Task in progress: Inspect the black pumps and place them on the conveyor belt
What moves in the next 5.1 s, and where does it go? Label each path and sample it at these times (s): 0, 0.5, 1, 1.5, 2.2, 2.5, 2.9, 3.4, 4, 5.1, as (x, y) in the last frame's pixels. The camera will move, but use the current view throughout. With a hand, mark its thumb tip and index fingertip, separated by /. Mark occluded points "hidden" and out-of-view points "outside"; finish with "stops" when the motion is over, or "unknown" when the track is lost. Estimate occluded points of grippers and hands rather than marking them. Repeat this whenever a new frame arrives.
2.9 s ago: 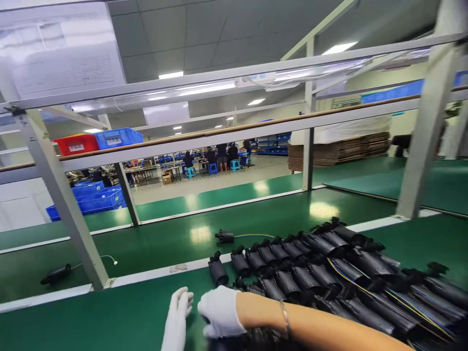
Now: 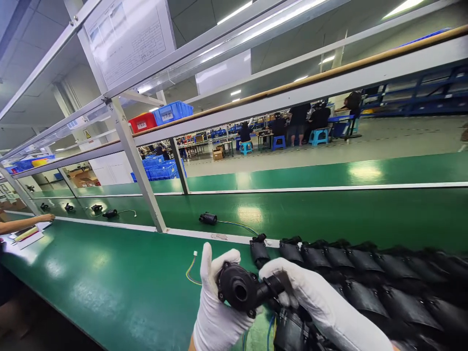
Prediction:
black pump with wires: (241, 288) (247, 290) (253, 236) (319, 176) (199, 211) stops
black pump with wires: (259, 252) (259, 252) (259, 252) (259, 252) (257, 251) (224, 239) (210, 267) (223, 277) (234, 277) (237, 269)
left hand: (253, 299)/(203, 245) (264, 307)/(217, 252) (204, 258)/(182, 243) (214, 266)/(201, 251) (227, 280)/(215, 262) (222, 246)/(222, 244) (204, 252)/(240, 265) (206, 266)/(251, 279) (232, 290)/(253, 275) (270, 301)/(232, 261)
right hand: (272, 265)/(264, 286) (264, 292)/(272, 300) (288, 231)/(279, 257) (331, 178)/(333, 185) (258, 238)/(262, 240) (229, 231)/(233, 235) (240, 242)/(236, 245) (263, 275)/(256, 285) (267, 275)/(273, 305) (275, 266)/(272, 302)

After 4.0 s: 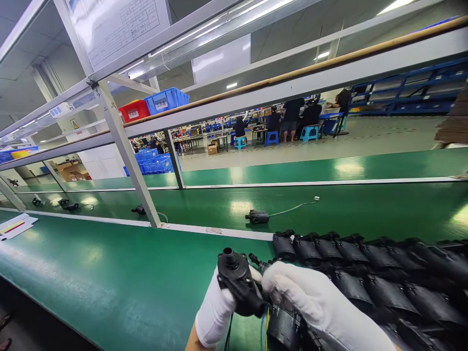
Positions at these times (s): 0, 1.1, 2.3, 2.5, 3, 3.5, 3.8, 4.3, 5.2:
black pump with wires: (238, 283) (241, 272) (242, 241) (259, 214) (335, 187) (331, 204) (327, 222) stops
black pump with wires: (267, 281) (267, 281) (267, 281) (267, 281) (267, 281) (267, 281) (264, 279) (236, 272) (244, 285)
left hand: (231, 289)/(250, 271) (267, 297)/(228, 257) (225, 286)/(228, 290) (218, 283)/(217, 275) unknown
right hand: (268, 274)/(271, 301) (275, 264)/(270, 298) (266, 237)/(271, 262) (283, 209)/(295, 228) (331, 181)/(335, 182) (283, 209)/(283, 207) (244, 260)/(249, 257) (230, 244)/(226, 241) (281, 280)/(273, 297)

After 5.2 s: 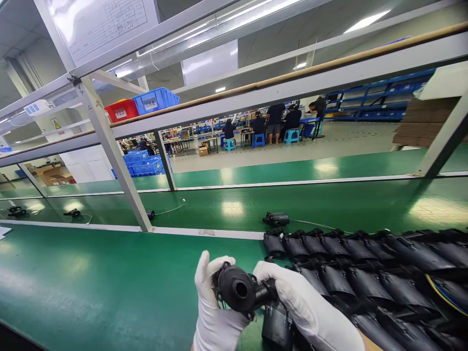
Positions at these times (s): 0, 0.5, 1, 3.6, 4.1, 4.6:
black pump with wires: (238, 289) (240, 288) (239, 282) (370, 158) (335, 184) (318, 194)
left hand: (255, 306)/(199, 250) (251, 301)/(202, 257) (252, 295)/(205, 253) unknown
right hand: (275, 283)/(267, 299) (273, 282)/(263, 296) (270, 270)/(259, 288) (405, 137)/(389, 160) (332, 184)/(336, 183) (284, 216)/(291, 215)

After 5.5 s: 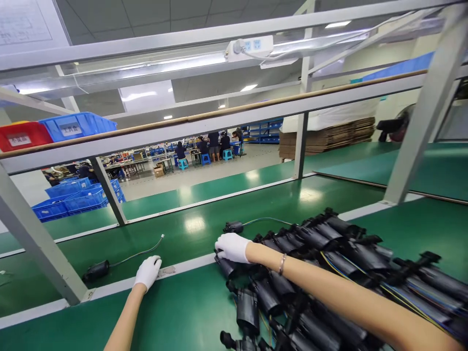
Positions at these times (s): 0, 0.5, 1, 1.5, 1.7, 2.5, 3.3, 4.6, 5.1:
black pump with wires: (234, 227) (219, 229) (202, 235) (80, 297) stops
black pump with wires: (227, 264) (220, 265) (220, 265) (221, 267) (214, 259) (223, 276) hidden (217, 272) (217, 272)
black pump with wires: (247, 310) (247, 310) (247, 310) (247, 310) (247, 310) (247, 310) (204, 329) (212, 338) hidden
left hand: (163, 261)/(160, 258) (170, 272)/(173, 271) (170, 271)/(174, 271) (175, 275)/(174, 273) (188, 276)/(187, 273) (183, 320)/(191, 314) (174, 326)/(222, 321) outside/(189, 314) (188, 331)/(183, 313)
right hand: (218, 256)/(220, 252) (219, 231)/(217, 225) (201, 236)/(201, 233) (214, 255)/(215, 250) (207, 253)/(208, 248) (205, 305)/(207, 291) (200, 293)/(192, 294) (233, 341)/(239, 348) unknown

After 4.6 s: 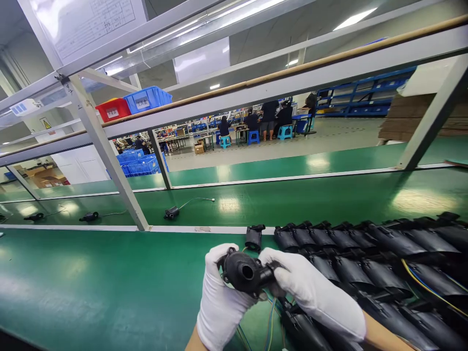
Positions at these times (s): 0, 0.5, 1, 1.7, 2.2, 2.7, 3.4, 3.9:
black pump with wires: (254, 238) (254, 238) (254, 238) (253, 234) (224, 239) (184, 199) (195, 243) (206, 256)
black pump with wires: (244, 272) hidden hidden (242, 208) stops
left hand: (261, 291)/(228, 251) (223, 266)/(219, 254) (221, 267)/(212, 252) (227, 254)/(221, 248) (208, 224)/(237, 228) (170, 196)/(188, 190) (179, 232)/(212, 225) (190, 243)/(223, 238)

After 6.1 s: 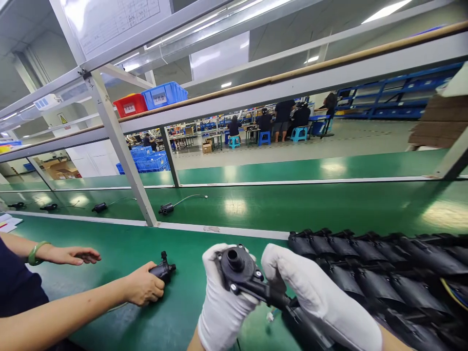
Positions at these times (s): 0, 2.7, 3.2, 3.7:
black pump with wires: (240, 271) (246, 269) (243, 261) (234, 261)
left hand: (168, 232)/(179, 234) (237, 258)/(234, 245) (268, 280)/(238, 243) (217, 248)/(241, 246)

